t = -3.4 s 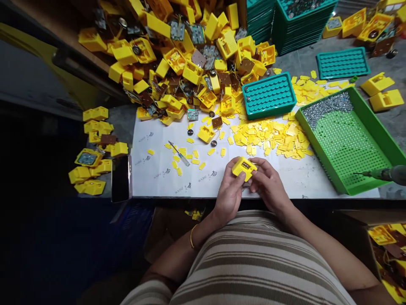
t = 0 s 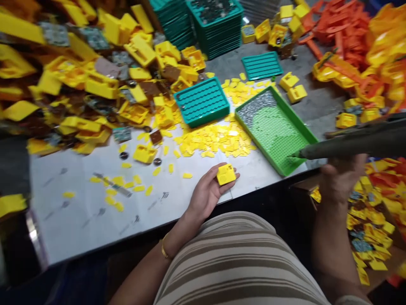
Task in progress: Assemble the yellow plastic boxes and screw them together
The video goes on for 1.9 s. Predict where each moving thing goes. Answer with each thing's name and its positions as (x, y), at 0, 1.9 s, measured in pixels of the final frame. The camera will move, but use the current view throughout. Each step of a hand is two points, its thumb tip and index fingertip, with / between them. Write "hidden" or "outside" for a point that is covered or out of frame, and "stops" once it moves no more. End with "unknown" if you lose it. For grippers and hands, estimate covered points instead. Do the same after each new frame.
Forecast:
yellow plastic box: (226, 175) (253, 173)
small flat yellow cover: (225, 172) (252, 170)
left hand: (220, 168)/(225, 166) (258, 170)/(257, 166)

